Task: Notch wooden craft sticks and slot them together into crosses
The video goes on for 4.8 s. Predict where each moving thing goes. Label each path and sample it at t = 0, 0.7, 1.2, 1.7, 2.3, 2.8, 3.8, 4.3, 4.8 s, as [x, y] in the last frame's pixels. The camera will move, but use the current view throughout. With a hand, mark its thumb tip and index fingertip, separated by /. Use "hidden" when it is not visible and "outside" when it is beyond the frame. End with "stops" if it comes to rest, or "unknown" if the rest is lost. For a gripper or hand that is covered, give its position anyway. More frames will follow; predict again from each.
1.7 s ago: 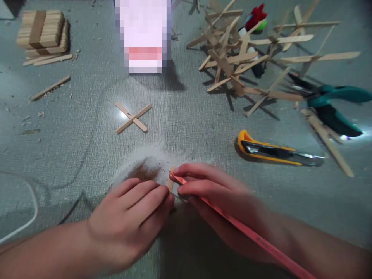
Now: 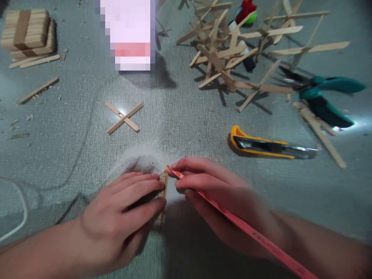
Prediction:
red pencil: [238, 222] [247, 218] [238, 225] stops
clear triangular ruler: [163, 180] [162, 186] stops
left hand: [148, 212]/[168, 203] [150, 211]/[168, 200] [151, 212]/[168, 198] [153, 213]/[168, 201] stops
right hand: [189, 190]/[175, 193] [192, 192]/[188, 200] [187, 198]/[205, 217] [185, 198]/[204, 216] [186, 196]/[203, 215] [186, 197]/[202, 215] [187, 197]/[203, 214] [186, 198]/[205, 215] [188, 194]/[201, 213]

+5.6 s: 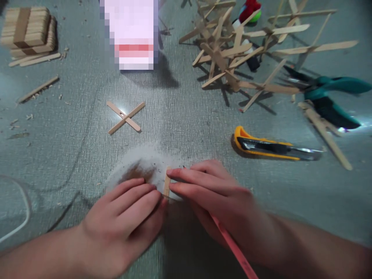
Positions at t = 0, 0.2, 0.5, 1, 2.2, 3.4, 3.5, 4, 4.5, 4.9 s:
red pencil: [224, 230] [225, 231] [227, 231] [227, 230] [227, 229] [231, 229] [238, 228] [243, 229] [240, 228] [240, 228]
left hand: [153, 215]/[164, 206] [156, 213]/[167, 205] [157, 211]/[169, 202] [157, 213]/[168, 201] [160, 216]/[169, 202] [161, 212]/[169, 202] stops
right hand: [188, 193]/[168, 195] [189, 193]/[169, 195] [190, 194]/[169, 194] [189, 194]/[170, 195] [189, 196]/[171, 195] [190, 194]/[173, 196] [194, 191]/[180, 198] [189, 200]/[199, 219] [187, 197]/[204, 218] [186, 197]/[201, 217]

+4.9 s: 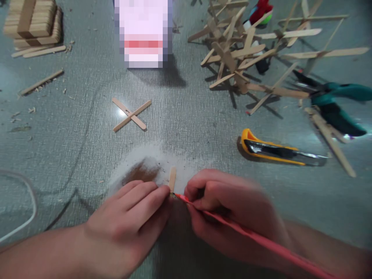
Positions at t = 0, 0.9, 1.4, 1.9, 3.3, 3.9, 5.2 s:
red pencil: [249, 232] [247, 235] [247, 233] [246, 228] [226, 229] [226, 229] [250, 235]
clear triangular ruler: [175, 199] [175, 199] [174, 200] [176, 199] [163, 171] stops
left hand: [166, 211]/[173, 202] [166, 216]/[173, 200] [167, 214]/[173, 201] [166, 205]/[169, 206] [158, 208]/[165, 200] [159, 208]/[164, 199] [163, 203]/[166, 196]
right hand: [191, 198]/[208, 219] [191, 198]/[211, 221] [191, 198]/[210, 220] [197, 190]/[189, 201] [192, 191]/[180, 203] [193, 192]/[182, 206] [186, 198]/[203, 216]

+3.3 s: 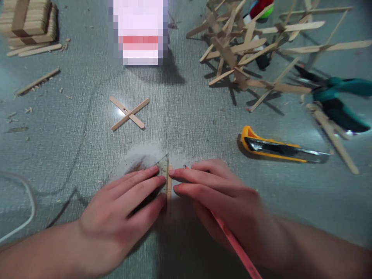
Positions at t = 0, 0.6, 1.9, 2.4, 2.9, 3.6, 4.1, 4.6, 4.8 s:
red pencil: [226, 229] [226, 228] [250, 234] [252, 235] [253, 236] [255, 235] [255, 234] [257, 235] [259, 235]
right hand: [192, 190]/[180, 202] [192, 191]/[182, 205] [185, 197]/[202, 215] [186, 198]/[204, 217] [187, 199]/[204, 219] [185, 201]/[197, 219] [185, 200]/[202, 218] stops

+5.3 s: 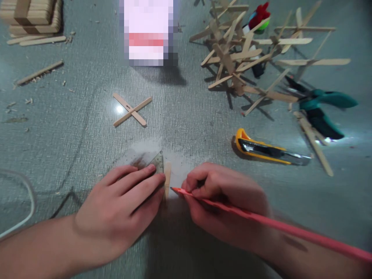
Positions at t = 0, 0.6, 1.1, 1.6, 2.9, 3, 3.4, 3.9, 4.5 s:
red pencil: [259, 219] [263, 219] [263, 220] [262, 220] [253, 228] [253, 227] [253, 227] [264, 213] [265, 245]
clear triangular ruler: [156, 162] [169, 196] [169, 198] [170, 197] [167, 198] [168, 198] [168, 197] [169, 198] [159, 190]
left hand: [158, 196]/[166, 191] [157, 204]/[163, 195] [155, 210]/[163, 202] [156, 207]/[164, 198] [160, 212]/[162, 201] [160, 212]/[162, 201] [158, 214]/[161, 202] [157, 212]/[162, 204] [158, 217]/[158, 209]
right hand: [185, 188]/[202, 208] [186, 190]/[203, 209] [187, 190]/[203, 210] [188, 192]/[202, 210] [184, 196]/[201, 215] [184, 196]/[202, 215] [185, 195]/[203, 217] [190, 187]/[210, 207] [194, 183]/[192, 193]

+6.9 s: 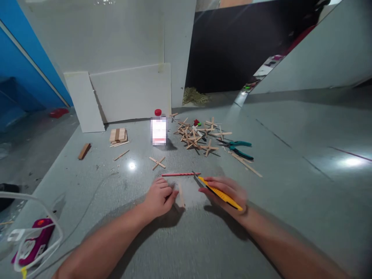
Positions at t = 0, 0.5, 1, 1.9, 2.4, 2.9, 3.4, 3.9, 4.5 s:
yellow utility knife: [220, 193] [213, 198] [214, 194] [229, 179] [220, 188] [219, 190] [220, 194] [217, 194] [218, 198]
left hand: [177, 193]/[171, 198] [172, 189]/[169, 181] [169, 185]/[167, 178] [186, 207]/[184, 184] [188, 205]/[182, 186] [185, 206]/[185, 189] [187, 208]/[188, 186] stops
right hand: [201, 188]/[206, 185] [196, 189]/[195, 187] [199, 186]/[198, 186] [204, 178]/[198, 176] [196, 188]/[193, 186] [196, 190]/[192, 190] [196, 196]/[192, 197] [192, 197]/[189, 198] [192, 199]/[189, 199]

